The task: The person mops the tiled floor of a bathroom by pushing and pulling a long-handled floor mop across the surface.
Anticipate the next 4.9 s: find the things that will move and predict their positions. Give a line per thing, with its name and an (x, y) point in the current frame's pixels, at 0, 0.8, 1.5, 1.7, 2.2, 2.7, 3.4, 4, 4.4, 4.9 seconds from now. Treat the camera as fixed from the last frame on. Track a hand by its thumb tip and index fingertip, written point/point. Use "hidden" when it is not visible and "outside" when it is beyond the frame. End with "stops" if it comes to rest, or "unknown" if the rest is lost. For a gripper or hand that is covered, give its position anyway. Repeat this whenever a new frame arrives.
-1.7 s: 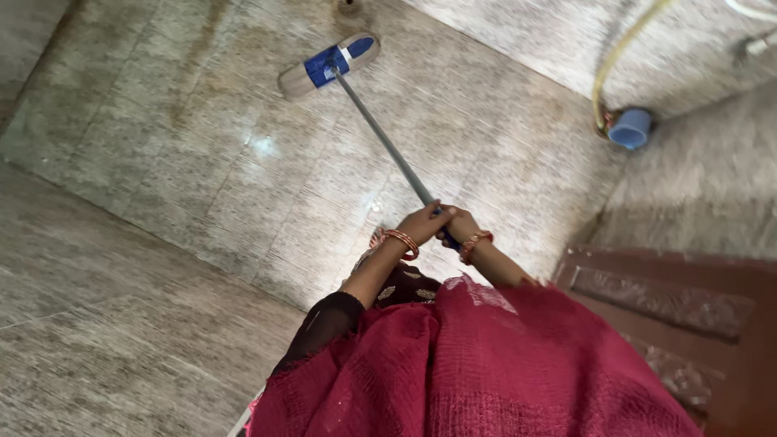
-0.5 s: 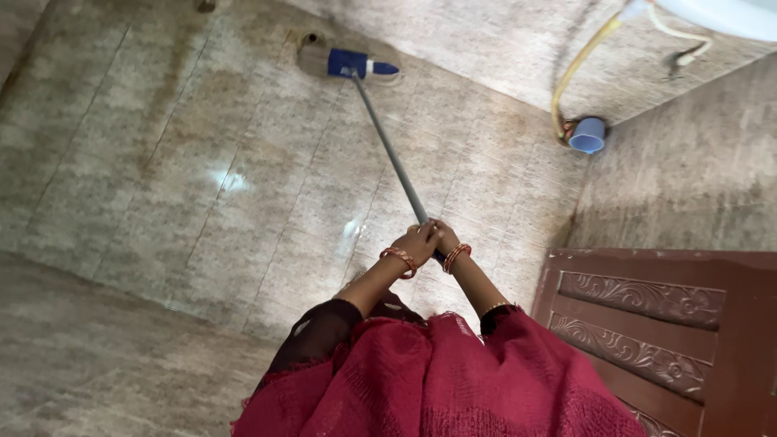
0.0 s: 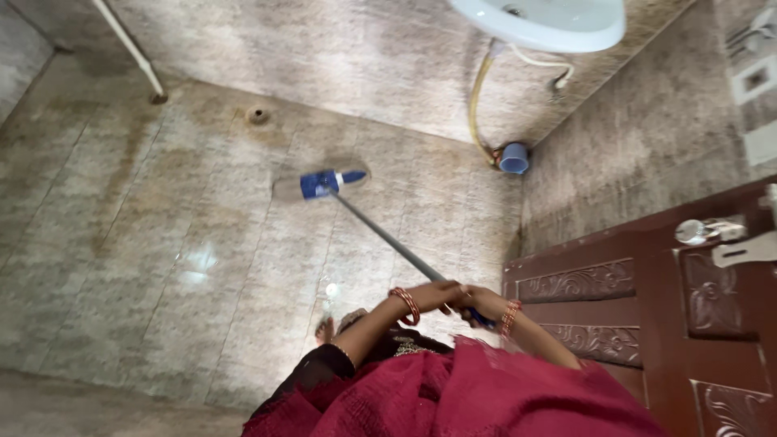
flat floor mop with blue head and long grey handle: (388, 238) (328, 184) (381, 232) (380, 229) (323, 177) (355, 210) (352, 215) (337, 202) (384, 253) (356, 214)
left hand: (465, 287)/(465, 292) (362, 271)/(377, 250) (462, 312)/(464, 289) (462, 311)/(464, 289) (368, 267)/(379, 241) (430, 290)/(431, 265) (423, 301)/(420, 277) (400, 282)/(407, 265) (489, 332)/(485, 315) (427, 313)/(436, 280)
right hand: (457, 297)/(453, 298) (367, 255)/(370, 244) (459, 301)/(455, 297) (456, 306)/(451, 296) (373, 254)/(375, 243) (427, 277)/(422, 271) (422, 294)/(426, 279) (407, 284)/(407, 270) (492, 340)/(488, 326) (434, 297)/(433, 291)

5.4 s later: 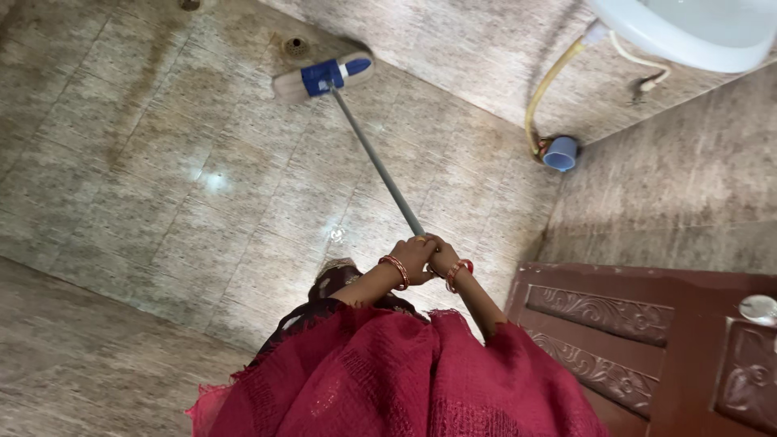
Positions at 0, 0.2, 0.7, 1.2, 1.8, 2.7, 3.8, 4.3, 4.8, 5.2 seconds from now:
flat floor mop with blue head and long grey handle: (369, 151) (394, 182) (406, 201) (370, 150) (420, 233) (368, 157) (294, 177) (327, 210) (322, 221) (236, 193)
left hand: (433, 277)/(434, 246) (470, 298)/(476, 269) (488, 324)/(490, 296) (410, 265)/(426, 239) (500, 360)/(513, 321) (432, 255)/(433, 243) (383, 259)/(379, 239) (441, 270)/(432, 254) (451, 274)/(435, 256) (346, 254)/(336, 238)
right hand: (427, 248)/(424, 235) (460, 276)/(460, 268) (475, 307)/(477, 297) (414, 249)/(421, 234) (504, 351)/(507, 320) (428, 272)/(436, 248) (382, 271)/(383, 244) (451, 281)/(442, 252) (455, 284)/(444, 254) (350, 265)/(347, 236)

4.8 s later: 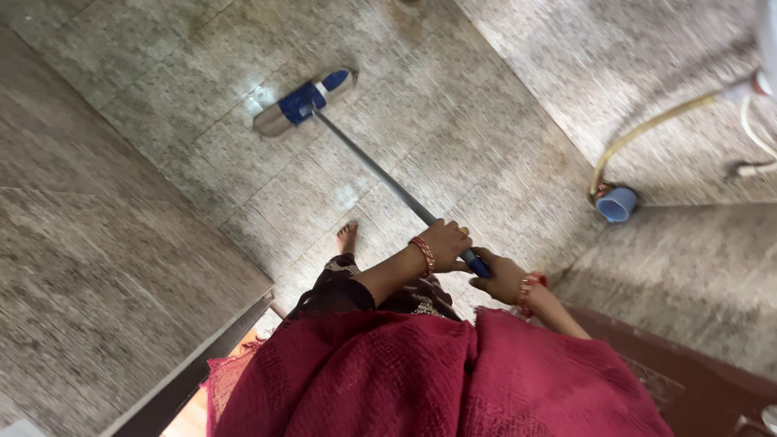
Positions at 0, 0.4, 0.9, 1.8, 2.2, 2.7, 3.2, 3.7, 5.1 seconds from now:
flat floor mop with blue head and long grey handle: (374, 168) (304, 103) (334, 154) (270, 163) (259, 186) (252, 112) (296, 146) (278, 139) (315, 173)
left hand: (469, 271)/(461, 248) (378, 208)/(376, 188) (421, 231)/(413, 215) (345, 247)/(324, 223) (316, 274)/(302, 257) (327, 198)/(303, 182) (369, 260)/(348, 244) (357, 241)/(332, 236) (383, 277)/(361, 271)
right hand: (470, 282)/(471, 250) (377, 220)/(385, 191) (423, 239)/(426, 215) (327, 223)/(326, 231) (307, 267)/(304, 272) (308, 201)/(308, 203) (352, 236)/(336, 227) (347, 226)/(333, 232) (370, 262)/(359, 260)

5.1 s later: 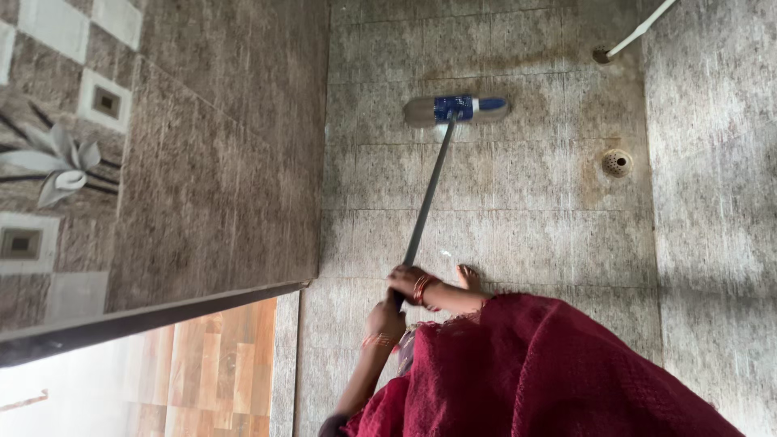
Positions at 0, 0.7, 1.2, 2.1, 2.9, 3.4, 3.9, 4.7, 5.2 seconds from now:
flat floor mop with blue head and long grey handle: (429, 194) (424, 230) (415, 232) (423, 230) (457, 158) (542, 157) (551, 171) (537, 166) (541, 191)
left hand: (402, 313)/(390, 293) (373, 360)/(363, 327) (369, 361)/(361, 333) (369, 355)/(361, 328) (428, 246)/(418, 237) (545, 258)/(573, 238) (569, 277)/(575, 269) (558, 267)/(567, 259) (564, 305)/(574, 291)
right hand: (402, 293)/(395, 284) (381, 331)/(377, 323) (380, 336)/(373, 325) (380, 321)/(377, 317) (436, 239)/(441, 219) (562, 255)/(563, 245) (573, 293)/(578, 272) (558, 292)/(569, 268) (568, 324)/(578, 298)

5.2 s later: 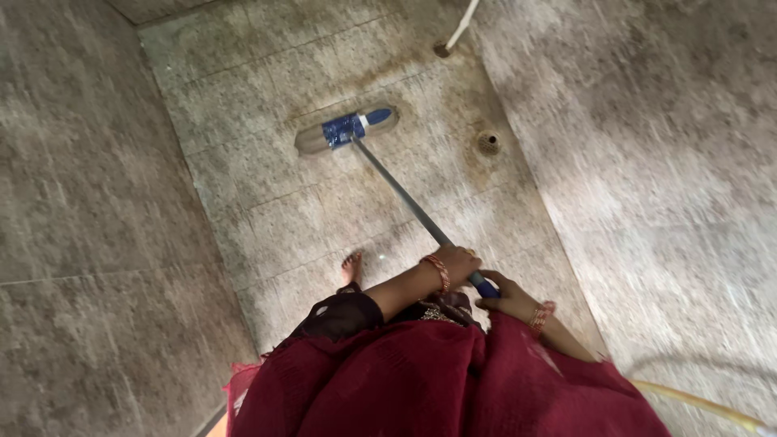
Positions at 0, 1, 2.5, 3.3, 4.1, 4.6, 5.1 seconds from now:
flat floor mop with blue head and long grey handle: (404, 197) (389, 218) (363, 233) (275, 176) (348, 241) (281, 212) (297, 212)
left hand: (470, 285)/(473, 269) (466, 294)/(465, 278) (447, 306)/(452, 292) (322, 246)/(325, 228) (414, 295)/(415, 277) (338, 263)/(342, 250) (361, 263)/(363, 251)
right hand: (478, 303)/(478, 274) (476, 312)/(472, 280) (462, 326)/(456, 295) (317, 251)/(323, 230) (418, 303)/(413, 282) (335, 272)/(341, 254) (360, 274)/(360, 257)

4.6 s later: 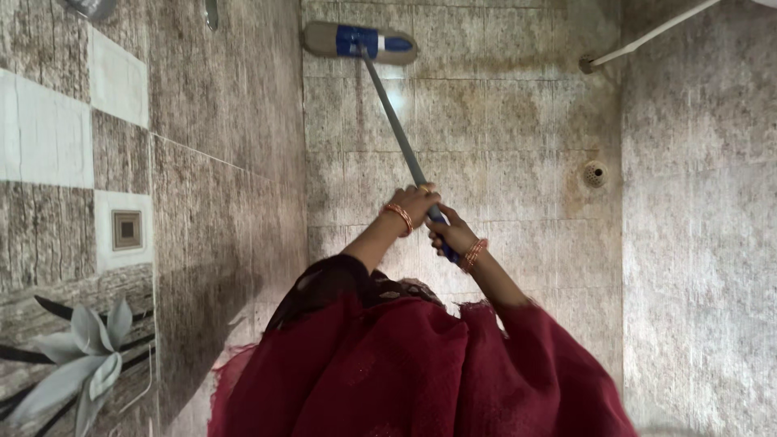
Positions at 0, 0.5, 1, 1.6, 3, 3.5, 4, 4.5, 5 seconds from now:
flat floor mop with blue head and long grey handle: (401, 137) (418, 146) (455, 207) (376, 125) (407, 126) (454, 167) (483, 194) (468, 117) (497, 181)
left hand: (425, 212)/(435, 202) (450, 225)/(456, 214) (501, 289)/(504, 271) (394, 202)/(404, 191) (423, 232)/(434, 207) (482, 273)/(500, 254) (523, 316)/(542, 299) (477, 229)/(502, 199) (550, 323)/(554, 278)
right hand: (428, 223)/(435, 206) (455, 238)/(455, 220) (514, 299)/(504, 277) (399, 218)/(408, 197) (426, 221)/(428, 207) (493, 261)/(487, 251) (526, 304)/(521, 288) (484, 200)/(478, 191) (530, 271)/(518, 260)

